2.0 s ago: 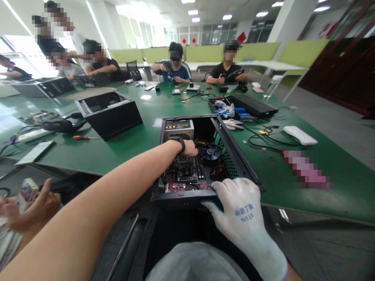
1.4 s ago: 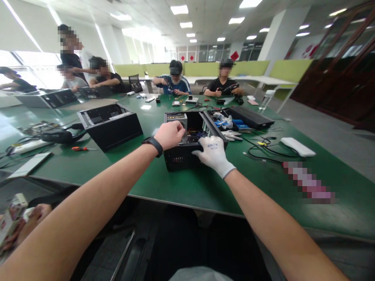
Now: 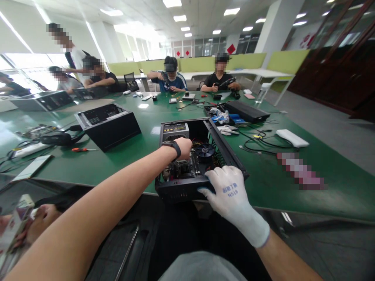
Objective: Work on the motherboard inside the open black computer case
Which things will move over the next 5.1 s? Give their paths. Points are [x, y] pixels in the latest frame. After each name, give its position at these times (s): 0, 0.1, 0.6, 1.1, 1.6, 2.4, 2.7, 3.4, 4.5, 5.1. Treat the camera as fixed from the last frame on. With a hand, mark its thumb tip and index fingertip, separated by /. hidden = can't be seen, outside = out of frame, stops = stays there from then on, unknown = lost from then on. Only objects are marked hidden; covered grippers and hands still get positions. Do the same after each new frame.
open black computer case with motherboard: [195, 158] [197, 163] stops
left hand: [187, 158]/[188, 154] [186, 163]/[187, 157] [180, 171]/[184, 163] stops
right hand: [200, 187]/[208, 179] [203, 195]/[210, 187] [205, 204]/[212, 195] stops

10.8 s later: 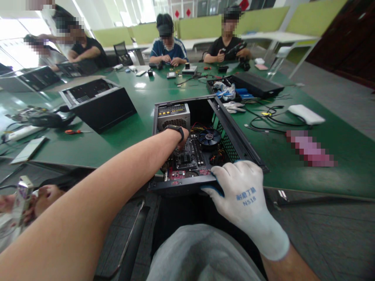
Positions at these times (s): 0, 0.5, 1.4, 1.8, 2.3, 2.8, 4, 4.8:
open black computer case with motherboard: [197, 144] [198, 145] [197, 145] [198, 145] [191, 124] [186, 95] [195, 139] [197, 145]
right hand: [204, 185]/[213, 173] [205, 185]/[214, 174] [205, 185]/[213, 174] [201, 186]/[214, 175] [194, 141]/[206, 135] [190, 101]/[193, 94] [202, 170]/[209, 164] [203, 184]/[211, 176]

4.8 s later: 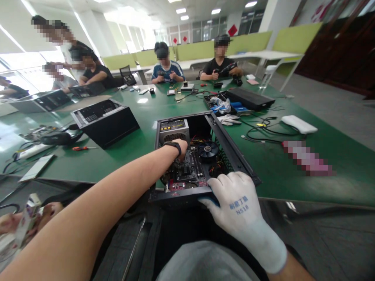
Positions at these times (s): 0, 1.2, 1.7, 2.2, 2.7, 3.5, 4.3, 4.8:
open black computer case with motherboard: [196, 158] [196, 158] [196, 157] [196, 157] [196, 157] [196, 158] [182, 113] [183, 110]
left hand: [179, 163]/[182, 155] [179, 165]/[183, 155] [179, 164]/[183, 155] [179, 164]/[183, 155] [180, 164]/[182, 155] [194, 144]/[188, 146] [166, 119]/[169, 125] [161, 130]/[163, 136]
right hand: [203, 196]/[211, 188] [202, 196]/[211, 188] [202, 196]/[211, 187] [202, 197]/[211, 188] [202, 197]/[211, 188] [202, 194]/[212, 187] [188, 120]/[192, 114] [188, 116]/[190, 110]

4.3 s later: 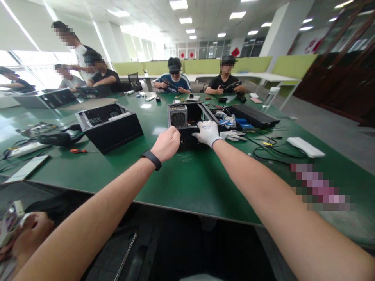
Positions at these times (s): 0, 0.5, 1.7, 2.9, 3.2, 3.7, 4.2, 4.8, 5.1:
open black computer case with motherboard: [190, 126] [190, 123] [206, 178] stops
left hand: [177, 132]/[178, 139] [170, 143]/[170, 150] [189, 176]/[191, 169] [184, 179]/[186, 168] [184, 179]/[186, 168] [183, 179]/[186, 169] stops
right hand: [195, 134]/[199, 127] [194, 129]/[197, 123] [213, 225]/[223, 216] [213, 225]/[223, 217] [213, 225]/[222, 216] stops

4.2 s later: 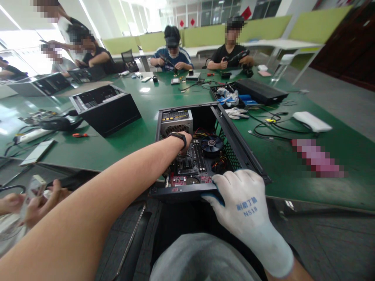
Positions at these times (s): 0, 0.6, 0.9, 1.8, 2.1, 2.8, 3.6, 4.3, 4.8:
open black computer case with motherboard: [200, 151] [200, 151] [200, 151] [199, 151] [200, 152] [187, 106] [193, 111] [204, 150] [206, 156]
left hand: [180, 157]/[184, 148] [181, 158]/[184, 149] [180, 158]/[183, 150] [189, 155]/[186, 150] unknown
right hand: [205, 191]/[215, 184] [206, 191]/[214, 183] [206, 192]/[214, 183] [206, 192]/[215, 183] [207, 189]/[215, 181] [194, 114]/[198, 107] [192, 125]/[201, 120] [209, 190]/[217, 182] [210, 200]/[218, 191]

